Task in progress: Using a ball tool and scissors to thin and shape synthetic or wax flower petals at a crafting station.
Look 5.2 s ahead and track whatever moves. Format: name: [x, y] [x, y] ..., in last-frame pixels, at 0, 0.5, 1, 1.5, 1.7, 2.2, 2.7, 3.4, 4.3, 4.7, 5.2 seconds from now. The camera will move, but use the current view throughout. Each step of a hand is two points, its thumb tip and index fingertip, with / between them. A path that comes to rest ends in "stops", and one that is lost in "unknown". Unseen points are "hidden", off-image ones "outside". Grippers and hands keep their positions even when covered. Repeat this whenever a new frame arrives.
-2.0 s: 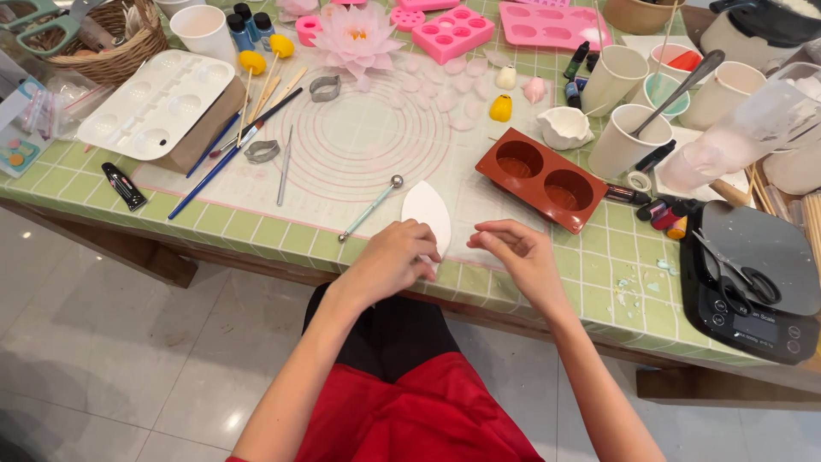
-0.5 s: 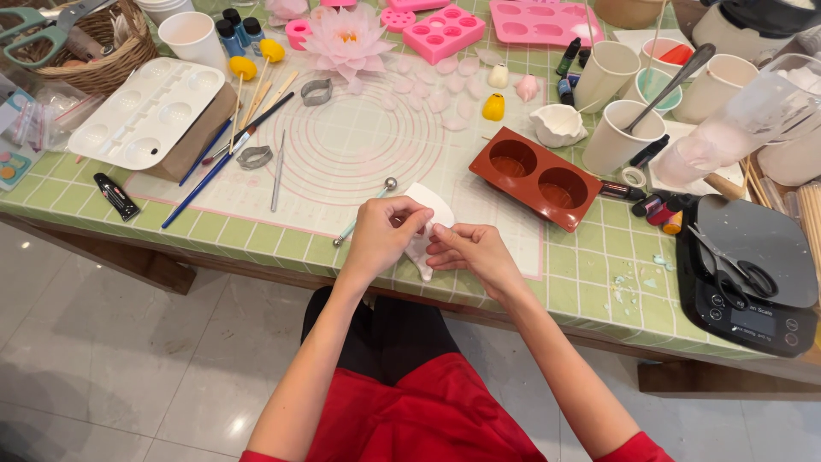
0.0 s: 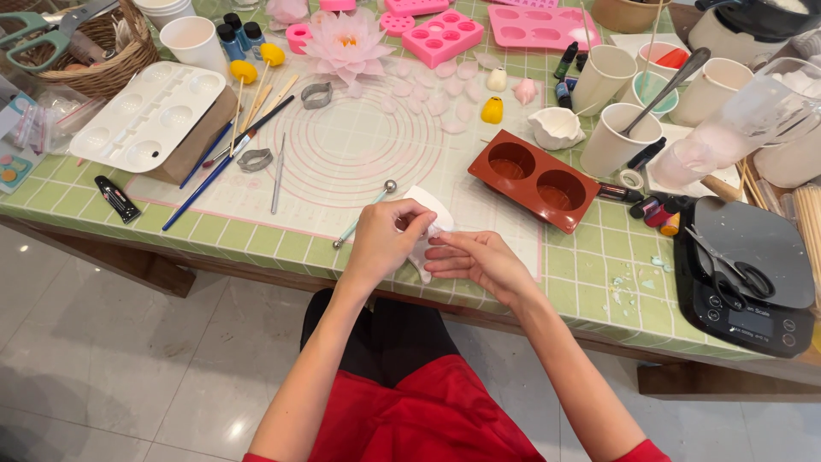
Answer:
light blue ball tool with metal tips: [363, 214] [363, 214] [363, 214] [363, 214] [363, 214] [363, 214] [367, 213] [445, 242] [465, 252] [456, 244] [443, 253]
thin pale pink petal: [432, 232] [431, 234] [425, 228] [498, 249] [488, 260] [463, 261] [476, 246] [479, 248] [479, 255] stops
left hand: [432, 216]/[431, 218] [437, 219]/[435, 220] [420, 199]/[421, 198] [470, 273]/[480, 231] [473, 271]/[479, 251] [461, 256]/[470, 244] [371, 223]/[360, 217] [437, 251]/[428, 250] [462, 255]/[460, 248] [457, 250]/[454, 243] [442, 256]/[429, 249]
right hand: [447, 235]/[433, 242] [445, 236]/[434, 246] [450, 235]/[440, 241] [529, 255]/[520, 260] [517, 268]/[515, 275] [504, 217]/[455, 230] [529, 205]/[461, 193] [527, 204]/[455, 200] [531, 204]/[446, 200] [531, 205]/[449, 198] [534, 207]/[453, 199]

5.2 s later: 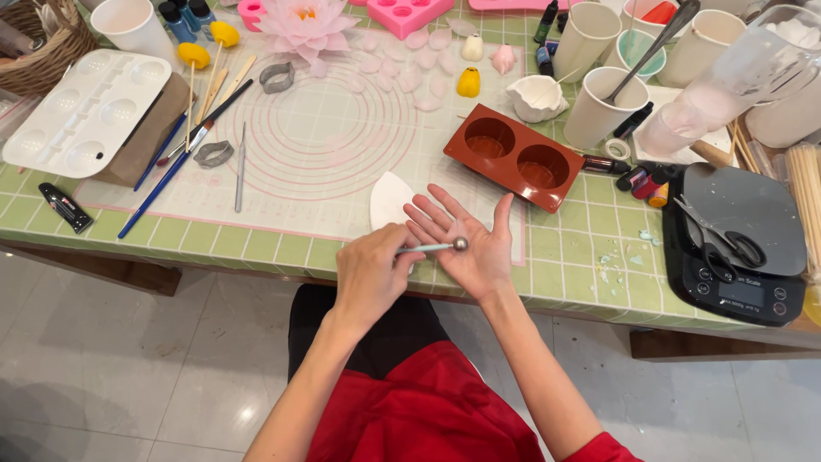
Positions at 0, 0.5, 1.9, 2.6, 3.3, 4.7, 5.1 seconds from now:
light blue ball tool with metal tips: [421, 249] [431, 270] [434, 253] [432, 242] [425, 245] [421, 256] [430, 266]
left hand: [420, 252]/[405, 246] [409, 279]/[412, 281] [429, 261]/[426, 262] [423, 244]/[421, 245] [422, 251]/[409, 255] [414, 263]/[405, 264] [424, 270]/[416, 272]
right hand: [516, 192]/[430, 187] [522, 192]/[433, 187] [526, 194]/[427, 196] [527, 195]/[426, 200] [527, 193]/[432, 188] [530, 194]/[432, 190] [534, 196]/[434, 188]

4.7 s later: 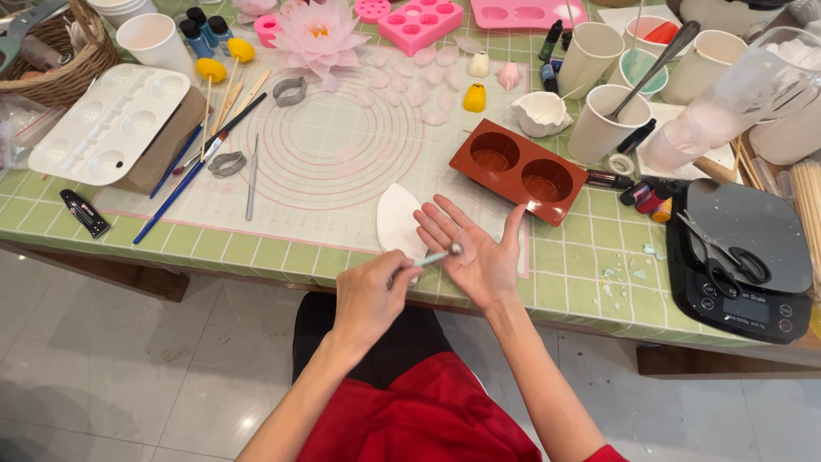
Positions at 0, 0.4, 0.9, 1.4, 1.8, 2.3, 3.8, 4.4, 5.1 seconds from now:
light blue ball tool with metal tips: [425, 262] [434, 272] [435, 255] [471, 225] hidden hidden [474, 241] stops
thin pale pink petal: [464, 250] [462, 250] [466, 253] [544, 245] [531, 246] [490, 262] [446, 300] [435, 292] [430, 285]
left hand: [418, 269]/[409, 269] [428, 276]/[420, 278] [436, 259]/[419, 263] [472, 233]/[462, 232] [482, 235]/[498, 209] [484, 256]/[481, 252] [427, 286]/[427, 281] [419, 281]/[421, 274] [417, 270]/[418, 268]
right hand: [532, 204]/[437, 198] [536, 205]/[438, 197] [535, 207]/[437, 202] [639, 222]/[547, 173] [613, 208]/[520, 176] [567, 206]/[478, 191] [461, 282]/[433, 291] [446, 296]/[429, 284] [447, 285]/[429, 273]

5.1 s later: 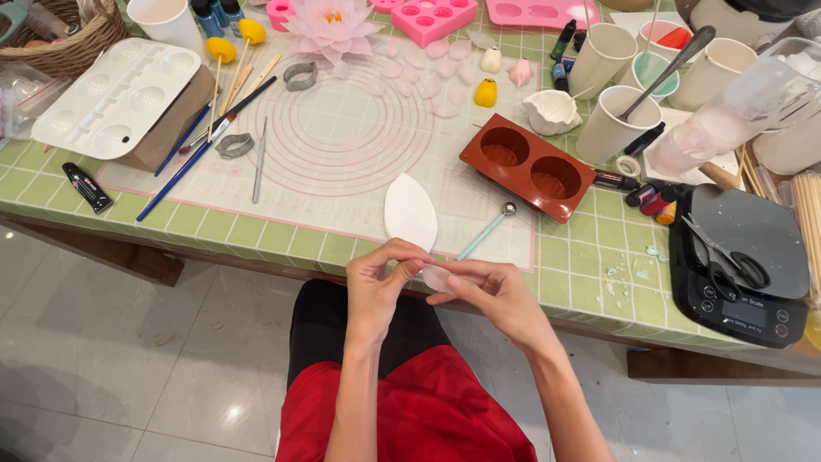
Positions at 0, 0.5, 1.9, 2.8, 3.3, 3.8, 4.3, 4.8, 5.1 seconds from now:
thin pale pink petal: [436, 277] [441, 266] [399, 101] hidden hidden hidden hidden hidden hidden
thin pale pink petal: hidden hidden hidden hidden hidden hidden [357, 137] [340, 132] [384, 202]
white leaf-shaped veiner mold top half: [410, 216] [410, 216] [410, 216] [410, 216] [410, 216] [410, 216] [410, 216] [409, 220] [426, 174]
left hand: [424, 262]/[425, 259] [433, 261]/[432, 251] [398, 97]/[394, 87] [344, 135]/[358, 134] [344, 141]/[360, 134] [342, 143]/[359, 131] [359, 140]/[359, 133] [343, 121]/[342, 116] [389, 197]/[388, 179]
right hand: [453, 278]/[435, 265] [448, 268]/[433, 260] [473, 219]/[469, 214] [466, 223]/[464, 217] [470, 223]/[466, 217] [468, 223]/[465, 219] [455, 234]/[457, 217] [426, 260]/[416, 244] [458, 149]/[455, 166]

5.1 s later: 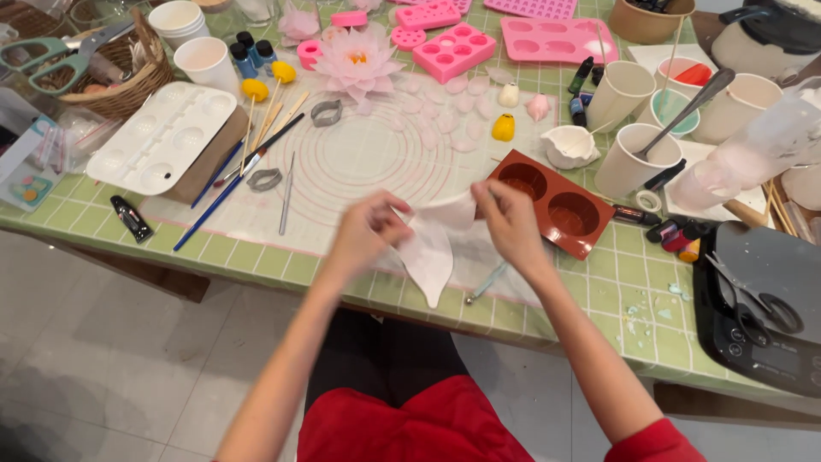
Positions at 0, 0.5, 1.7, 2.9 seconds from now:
thin pale pink petal: [404, 239] [432, 265] hidden hidden
white leaf-shaped veiner mold top half: [445, 212] [441, 222] [426, 256] [429, 245]
left hand: [409, 233]/[408, 216] [430, 270]/[430, 257] [402, 280]/[414, 265] [436, 300]/[431, 278]
right hand: [476, 189]/[473, 204] [461, 200]/[457, 212] [439, 311]/[433, 288] [455, 291]/[442, 273]

